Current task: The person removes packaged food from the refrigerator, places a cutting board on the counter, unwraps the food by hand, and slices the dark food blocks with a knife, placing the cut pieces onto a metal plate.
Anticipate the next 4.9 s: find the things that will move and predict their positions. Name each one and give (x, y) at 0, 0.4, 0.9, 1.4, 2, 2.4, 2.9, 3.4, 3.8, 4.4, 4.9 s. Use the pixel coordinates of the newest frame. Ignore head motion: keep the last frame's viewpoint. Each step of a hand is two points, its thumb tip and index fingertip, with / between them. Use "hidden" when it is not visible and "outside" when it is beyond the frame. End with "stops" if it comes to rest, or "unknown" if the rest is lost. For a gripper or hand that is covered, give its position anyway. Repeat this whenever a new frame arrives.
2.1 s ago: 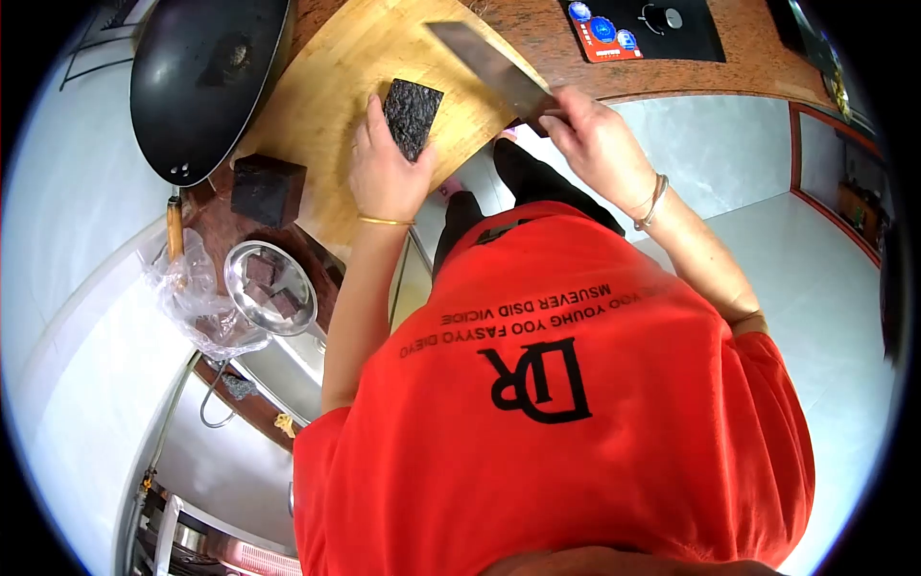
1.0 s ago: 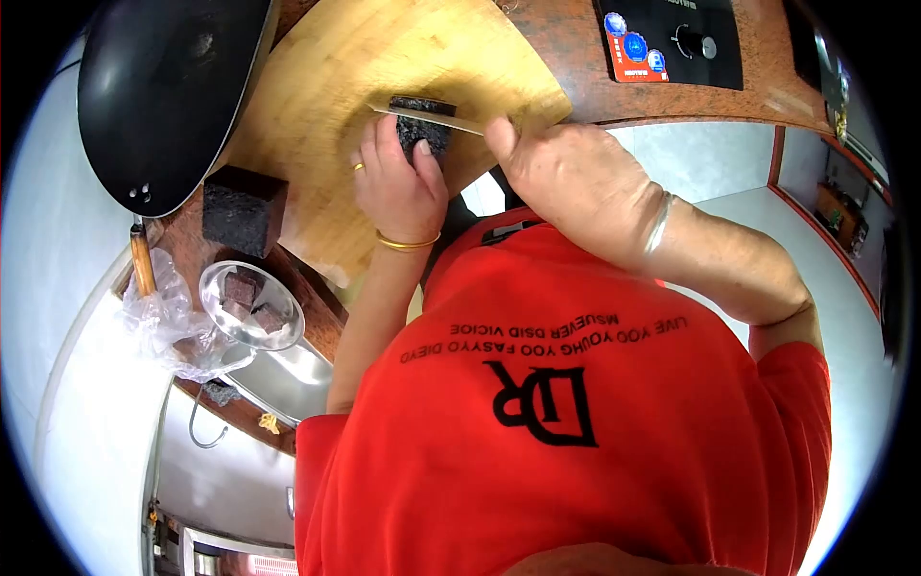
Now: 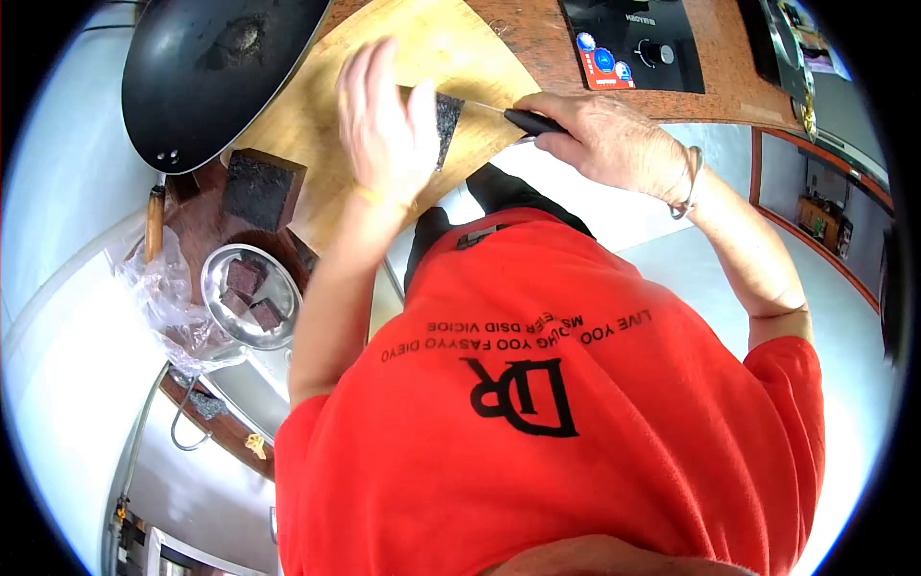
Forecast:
cleaver with black handle: (475, 104) (463, 105) (463, 95) (465, 104) (439, 102) (448, 81) (442, 102) (427, 110) (419, 108) (423, 106) (432, 107)
oblong dark food block: (439, 127) (439, 127) (439, 127) (439, 127) (439, 127) (425, 153) (416, 127) (417, 127) (420, 126) (413, 137) (413, 137)
left hand: (426, 79)/(390, 31) (457, 29)/outside (453, 26)/outside (458, 41)/(454, 6) (404, 96)/(361, 42) (443, 167)/(394, 115) (391, 134)/(367, 114) (405, 127)/(388, 105) (405, 128)/(391, 103) (398, 43)/(400, 17) (434, 35)/(434, 10)
right hand: (542, 138)/(524, 110) (536, 134)/(519, 109) (542, 122)/(515, 101) (535, 139)/(502, 110) (496, 120)/(473, 100) (530, 123)/(510, 99) (522, 145)/(517, 124) (505, 144)/(509, 126) (490, 139)/(510, 130) (459, 135)/(485, 124) (471, 134)/(496, 123)

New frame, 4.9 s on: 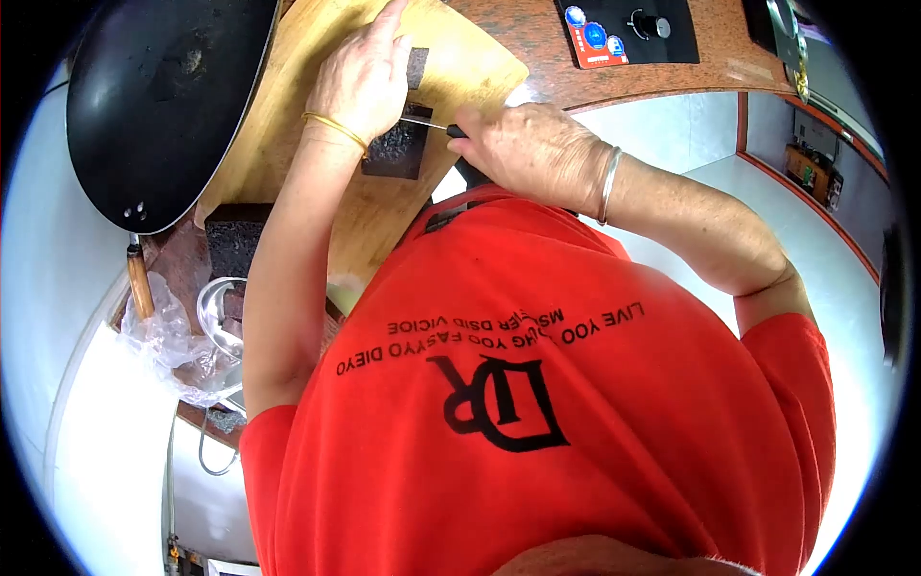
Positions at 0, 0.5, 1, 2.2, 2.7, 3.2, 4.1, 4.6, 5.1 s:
cleaver with black handle: (413, 121) (436, 122) (416, 85) (333, 305) (278, 345) (289, 359) (427, 150) (423, 148) (407, 151)
dark food slice: (416, 68) (416, 68) (416, 68) (264, 335) (271, 353) hidden hidden hidden hidden
dark food slice: hidden hidden (406, 98) (321, 313) (281, 343) (273, 332) (236, 333) stops
left hand: (405, 34)/(401, 1) (429, 47)/(408, 13) (414, 19)/outside (262, 351)/(251, 326) (286, 353)/(266, 340) (278, 342)/(247, 334) (382, 167)/(360, 140) (385, 157)/(363, 132) (338, 169)/(323, 145)
right hand: (460, 152)/(485, 131) (468, 141)/(486, 123) (456, 106)/(473, 95) (401, 288)/(358, 293) (312, 329)/(284, 334) (324, 336)/(298, 342) (530, 185)/(523, 153) (520, 168)/(503, 134) (482, 170)/(492, 150)

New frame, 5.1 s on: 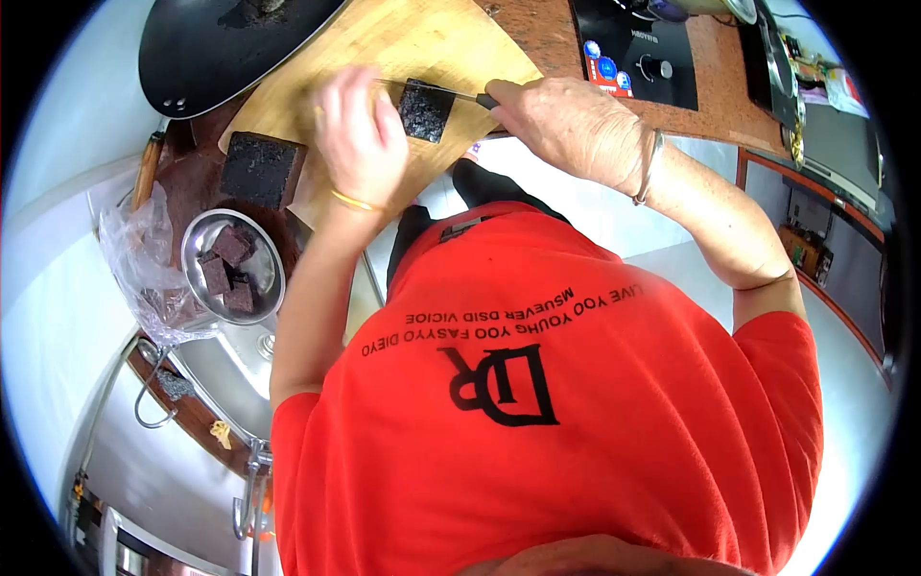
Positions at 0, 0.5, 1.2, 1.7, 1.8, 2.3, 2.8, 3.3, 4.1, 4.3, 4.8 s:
cleaver with black handle: (443, 91) (443, 93) (457, 92) (468, 106) (462, 103) (454, 97) (456, 65) (366, 235) (400, 130) (451, 95) (458, 109)
dark food slice: hidden (447, 89) (447, 89) (447, 89) (447, 89) (447, 89) (345, 83) (341, 260) (247, 294) (260, 288) (260, 288)
left hand: (381, 93)/(377, 66) (437, 33)/(438, 23) (443, 39)/(446, 26) (455, 52)/(443, 35) (447, 45)/(439, 26) (445, 42)/(437, 21) (463, 81)/(450, 54) (356, 258)/(346, 218) (258, 276)/(239, 259) (330, 207)/(322, 184) (402, 51)/(416, 39)
right hand: (503, 118)/(514, 106) (525, 124)/(518, 113) (513, 119)/(521, 115) (505, 130)/(502, 113) (500, 129)/(503, 116) (497, 116)/(504, 110) (521, 93)/(500, 63) (440, 224)/(386, 220) (488, 173)/(465, 125) (555, 155)/(545, 124) (531, 132)/(520, 107)

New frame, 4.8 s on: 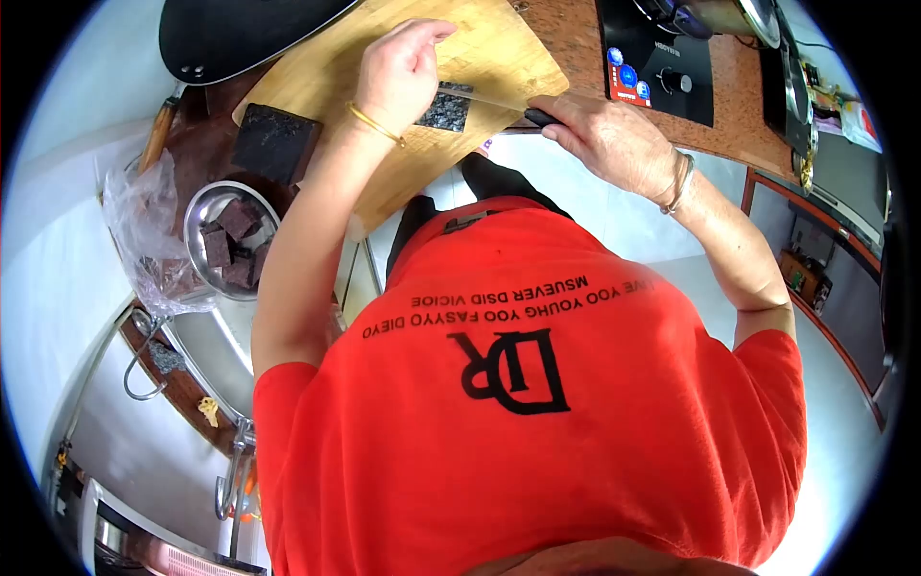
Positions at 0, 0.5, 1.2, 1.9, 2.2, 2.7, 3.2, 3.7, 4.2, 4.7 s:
cleaver with black handle: (482, 99) (476, 92) (472, 84) (480, 91) (475, 91) (487, 61) (440, 129) (488, 99) (506, 66) (495, 76)
oblong dark food block: (445, 109) (445, 109) (445, 109) (445, 109) (445, 109) (445, 109) (445, 109) (445, 109) (446, 110) (446, 87)
dark food slice: hidden (461, 87) (461, 87) (461, 87) (461, 87) (461, 63) (229, 204) (221, 225) (215, 245) (215, 245)
left hand: (431, 36)/(447, 26) (462, 25)/(463, 13) (455, 22)/(456, 17) (456, 34)/(454, 19) (458, 33)/(452, 10) (463, 60)/(458, 47) (237, 206)/(214, 189) (288, 199)/(276, 176) (433, 124)/(448, 75) (443, 99)/(411, 71)
right hand: (552, 129)/(543, 104) (537, 117)/(536, 102) (524, 102)/(540, 103) (528, 110)/(534, 107) (518, 112)/(517, 102) (527, 86)/(525, 67) (543, 155)/(522, 118) (573, 152)/(560, 120) (580, 112)/(573, 92) (573, 127)/(574, 106)

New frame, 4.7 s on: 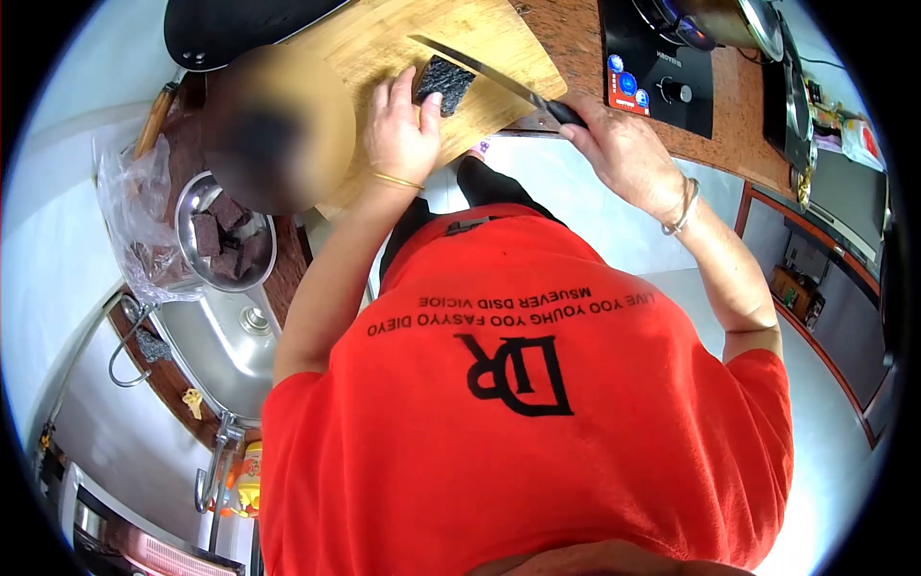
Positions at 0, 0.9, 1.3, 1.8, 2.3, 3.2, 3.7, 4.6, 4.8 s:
cleaver with black handle: (492, 75) (462, 60) (453, 58) (471, 67) (459, 75) (600, 97) (592, 66) (459, 91) (450, 96)
oblong dark food block: (443, 85) (443, 88) (447, 105) (447, 105) (447, 105) (447, 105) (447, 105) (451, 117) (452, 119)
dark food slice: hidden hidden hidden (472, 57) (472, 57) (398, 79) (361, 93) (206, 233) (206, 233)
left hand: (440, 97)/(409, 67) (437, 93)/(428, 63) (419, 53)/(421, 30) (471, 18)/outside (444, 38)/(448, 12) (453, 48)/(476, 25) (347, 108)/(344, 77) (439, 132)/(417, 109) (444, 124)/(424, 106)
right hand: (569, 129)/(571, 108) (519, 82)/(530, 73) (495, 82)/(515, 74) (516, 93)/(529, 86) (503, 115)/(492, 93) (610, 162)/(612, 141) (609, 150)/(596, 142) (530, 131)/(533, 119) (521, 122)/(529, 114)

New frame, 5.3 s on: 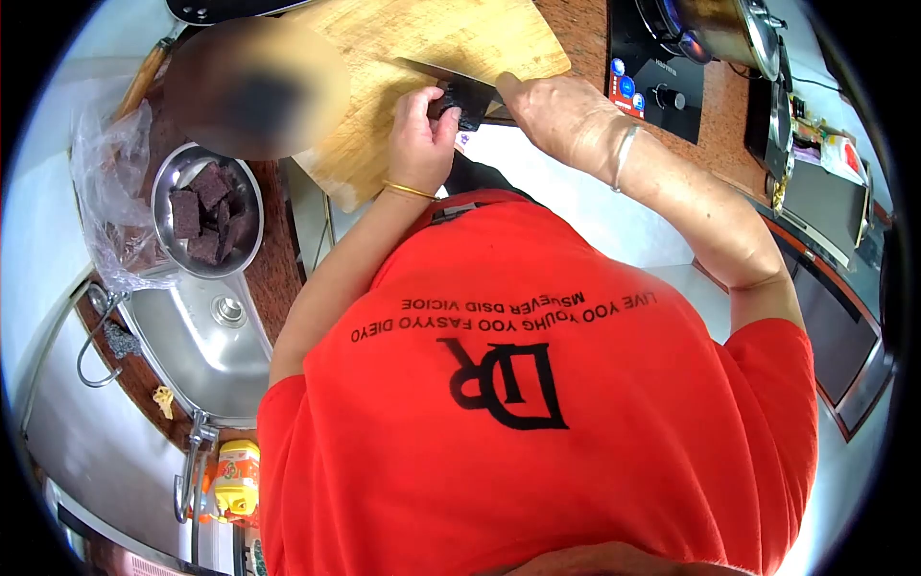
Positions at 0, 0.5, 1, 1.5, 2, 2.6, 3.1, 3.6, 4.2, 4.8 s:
cleaver with black handle: (460, 84) (471, 86) (505, 40) (516, 29) (516, 32) (510, 27) outside (454, 25) (473, 34) (472, 48)
oblong dark food block: (458, 109) (485, 55) (485, 55) (485, 55) (485, 55) (485, 55) (452, 53) (440, 60) (449, 60) (449, 60)
left hand: (455, 110)/(441, 90) (468, 17)/(470, 1) outside outside outside outside (459, 73)/(451, 24) (436, 67)/(429, 39) outside outside
right hand: (525, 105)/(523, 93) (529, 111)/(518, 94) (551, 58)/(538, 37) (552, 52)/(539, 31) (548, 57)/(534, 36) (533, 49)/(526, 37) (534, 33)/(528, 0) (532, 71)/(529, 49) (524, 70)/(513, 54) (514, 78)/(507, 65)

